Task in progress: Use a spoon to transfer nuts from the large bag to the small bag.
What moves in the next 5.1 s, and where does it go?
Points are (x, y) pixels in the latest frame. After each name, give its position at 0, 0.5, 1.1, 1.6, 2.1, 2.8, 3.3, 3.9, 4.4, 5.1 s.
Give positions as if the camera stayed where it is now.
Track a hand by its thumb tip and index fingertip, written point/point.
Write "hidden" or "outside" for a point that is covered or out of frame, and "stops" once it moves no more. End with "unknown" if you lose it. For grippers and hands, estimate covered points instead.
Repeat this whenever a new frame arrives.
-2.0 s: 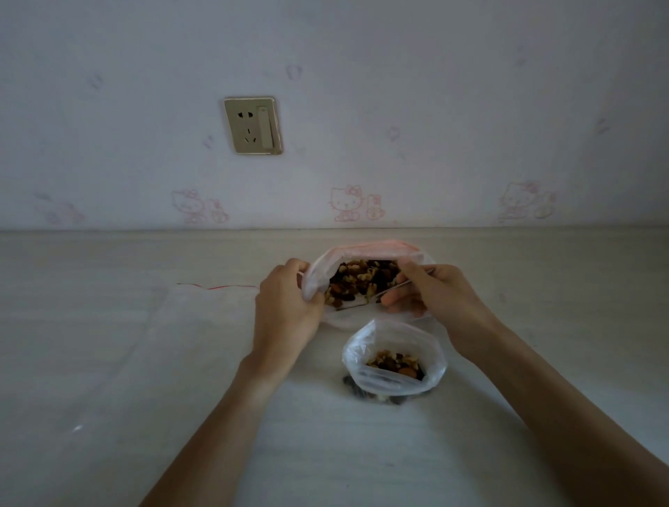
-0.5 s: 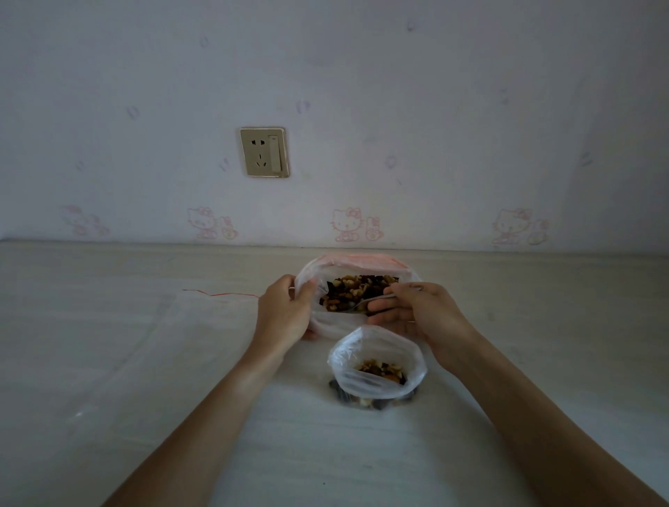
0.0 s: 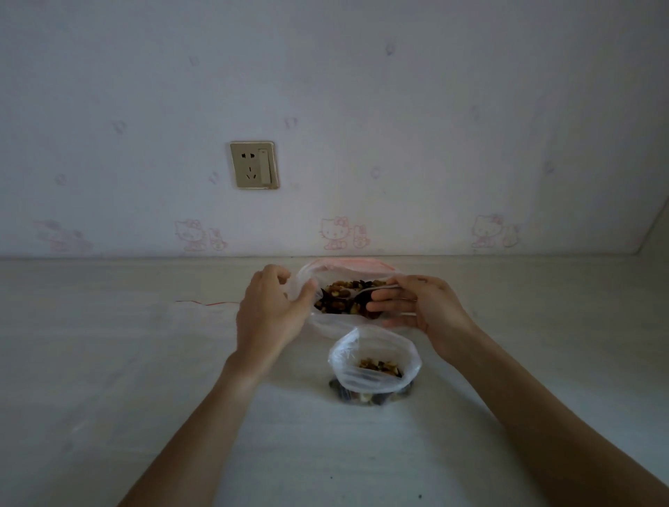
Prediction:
metal spoon: (372, 290) (419, 298) (417, 342) (410, 291) (384, 279) (379, 293) (377, 292) (408, 295) (429, 352) (415, 297)
left hand: (313, 279)/(291, 278) (348, 301)/(347, 306) (358, 366)/(358, 365) (332, 306)/(331, 301) (334, 266)/(313, 259) (339, 260)/(336, 265) (333, 260)/(325, 251) (340, 302)/(332, 318) (349, 330)/(348, 341) (318, 292)/(288, 306)
right hand: (398, 279)/(381, 289) (468, 284)/(450, 293) (441, 326)/(428, 337) (437, 272)/(424, 286) (403, 259)/(393, 274) (391, 284)/(377, 292) (404, 284)/(388, 290) (448, 280)/(428, 291) (453, 338)/(439, 354) (446, 281)/(428, 294)

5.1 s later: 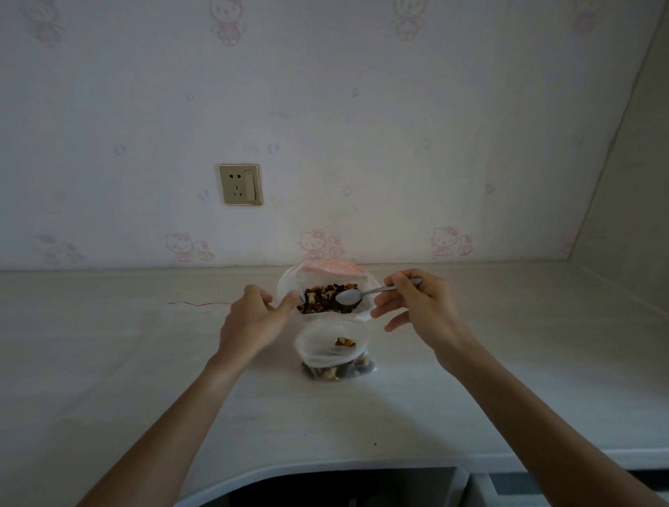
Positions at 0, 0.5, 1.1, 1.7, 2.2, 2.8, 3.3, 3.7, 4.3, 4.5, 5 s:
metal spoon: (374, 291) (354, 298) (347, 302) (342, 300) (365, 276) (364, 327) (369, 302) (360, 297) (353, 297) (343, 300) (342, 302)
left hand: (296, 291)/(270, 304) (297, 288)/(294, 306) (295, 285)/(298, 297) (297, 282)/(300, 295) (293, 282)/(277, 288) (320, 318)/(320, 336) (296, 305)/(292, 334) (303, 291)/(294, 300) (298, 304)/(300, 296) (300, 306)/(300, 295) (299, 295)/(298, 291)
right hand: (398, 277)/(384, 288) (365, 288)/(353, 303) (370, 291)/(356, 300) (362, 294)/(351, 298) (394, 267)/(380, 274) (382, 312)/(371, 325) (397, 286)/(383, 299) (374, 281)/(363, 294) (366, 290)/(354, 296) (354, 294)/(342, 299) (360, 296)/(347, 303)

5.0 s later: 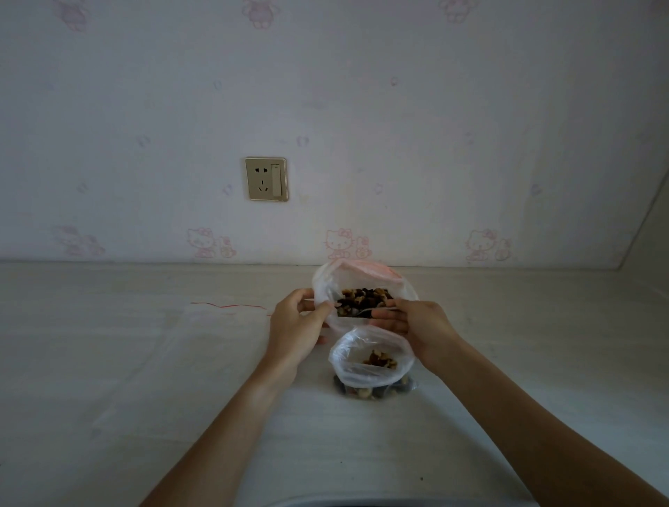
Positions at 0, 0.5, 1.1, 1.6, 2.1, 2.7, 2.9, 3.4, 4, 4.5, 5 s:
metal spoon: (374, 309) (391, 294) (449, 351) (489, 407) (438, 315) (403, 318) (392, 316) (384, 314) (395, 305) (428, 309) (458, 410)
left hand: (329, 301)/(328, 295) (326, 292)/(320, 288) (355, 335)/(346, 353) (346, 333)/(346, 351) (323, 299)/(299, 331) (356, 329)/(324, 302) (356, 332)/(326, 301) (353, 322)/(326, 292) (332, 299)/(314, 286) (337, 318)/(327, 346) (343, 327)/(346, 354)
right hand: (394, 304)/(380, 310) (420, 286)/(405, 291) (454, 312)/(437, 326) (436, 343)/(420, 348) (438, 290)/(422, 300) (412, 298)/(397, 318) (411, 297)/(396, 315) (407, 299)/(392, 311) (422, 290)/(405, 302) (445, 283)/(427, 298) (428, 345)/(411, 354)

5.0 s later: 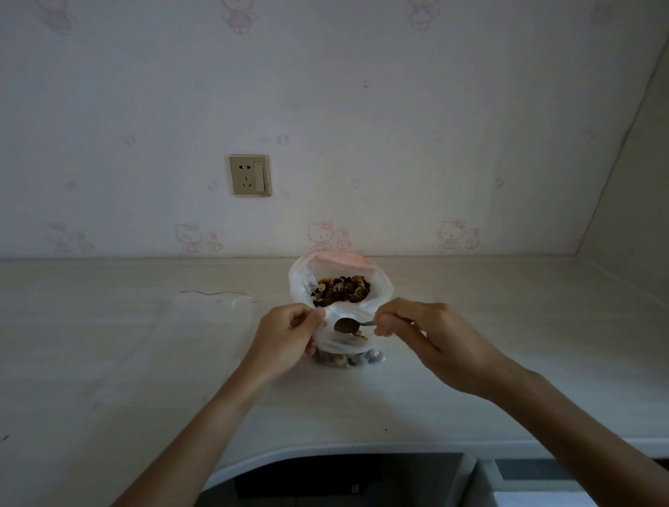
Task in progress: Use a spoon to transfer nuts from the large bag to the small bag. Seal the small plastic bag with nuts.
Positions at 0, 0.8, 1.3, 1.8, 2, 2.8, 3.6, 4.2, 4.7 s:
metal spoon: (367, 324) (366, 300) (364, 308) (379, 307) stops
left hand: (320, 307)/(323, 331) (316, 314)/(319, 335) (301, 307)/(317, 338) (331, 334)/(321, 333) (308, 335)/(306, 331) (338, 326)/(347, 318) (322, 296)/(327, 303) (320, 306)/(314, 301) (330, 301)/(323, 304)
right hand: (388, 314)/(377, 325) (384, 288)/(378, 294) (395, 299)/(391, 314) (362, 326)/(365, 338) (379, 327)/(381, 326) (366, 314)/(359, 329) (386, 304)/(366, 308) (377, 314)/(375, 309) (379, 308)/(368, 320)

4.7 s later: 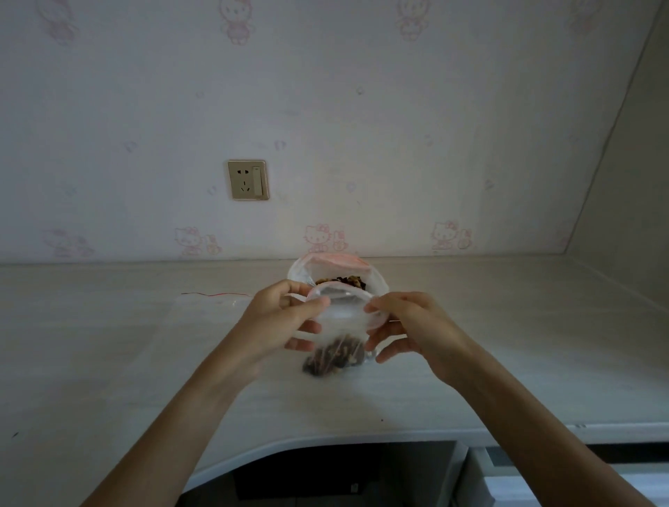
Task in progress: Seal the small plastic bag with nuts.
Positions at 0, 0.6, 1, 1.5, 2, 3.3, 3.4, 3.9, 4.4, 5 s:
small clear zip bag of nuts: (340, 329) (351, 323) (349, 323) (352, 324) (349, 309) (347, 320) (347, 313) (347, 321) (344, 328) (344, 336)
left hand: (327, 299)/(320, 301) (338, 303)/(338, 280) (335, 298)/(319, 265) (338, 282)/(339, 297) (341, 257)/(334, 259) (342, 300)/(329, 289) (341, 285)/(333, 278) (338, 275)/(340, 275) (345, 290)/(314, 299) (355, 301)/(339, 320)
right hand: (374, 305)/(364, 316) (374, 293)/(359, 287) (382, 296)/(374, 290) (370, 288)/(367, 306) (379, 262)/(377, 264) (372, 277)/(381, 282) (373, 262)/(380, 273) (373, 281)/(366, 265) (353, 304)/(370, 291) (355, 319)/(364, 300)

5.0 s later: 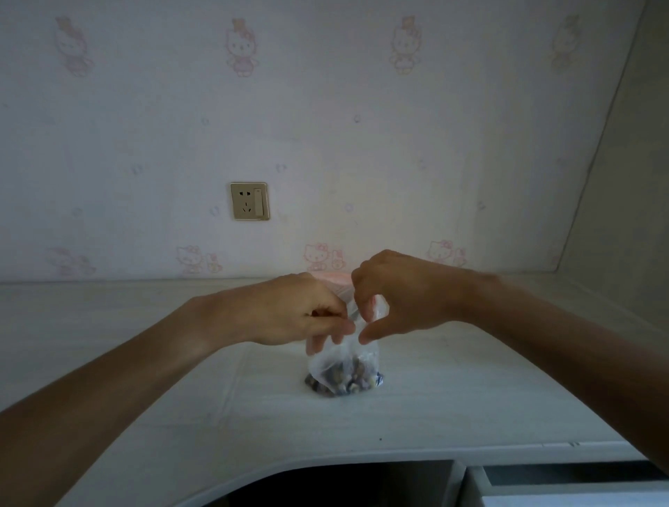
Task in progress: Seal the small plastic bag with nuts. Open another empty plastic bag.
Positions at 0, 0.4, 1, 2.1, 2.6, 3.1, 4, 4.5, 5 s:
small clear zip bag of nuts: (344, 355) (345, 352) (347, 346) (353, 338) (351, 337) (345, 338) (388, 312) (437, 279) (418, 283)
left hand: (354, 321)/(339, 339) (353, 332)/(333, 330) (353, 316)/(347, 302) (334, 300)/(324, 296) (319, 299)/(314, 285) (316, 318)/(297, 269) (362, 314)/(363, 313) (385, 371)/(391, 363) (384, 369)/(390, 364)
right hand: (355, 339)/(363, 320) (353, 321)/(358, 307) (363, 312)/(371, 297) (380, 307)/(391, 293) (376, 298)/(381, 279) (377, 308)/(384, 267) (407, 323)/(391, 335) (448, 283)/(440, 290) (435, 271)/(447, 276)

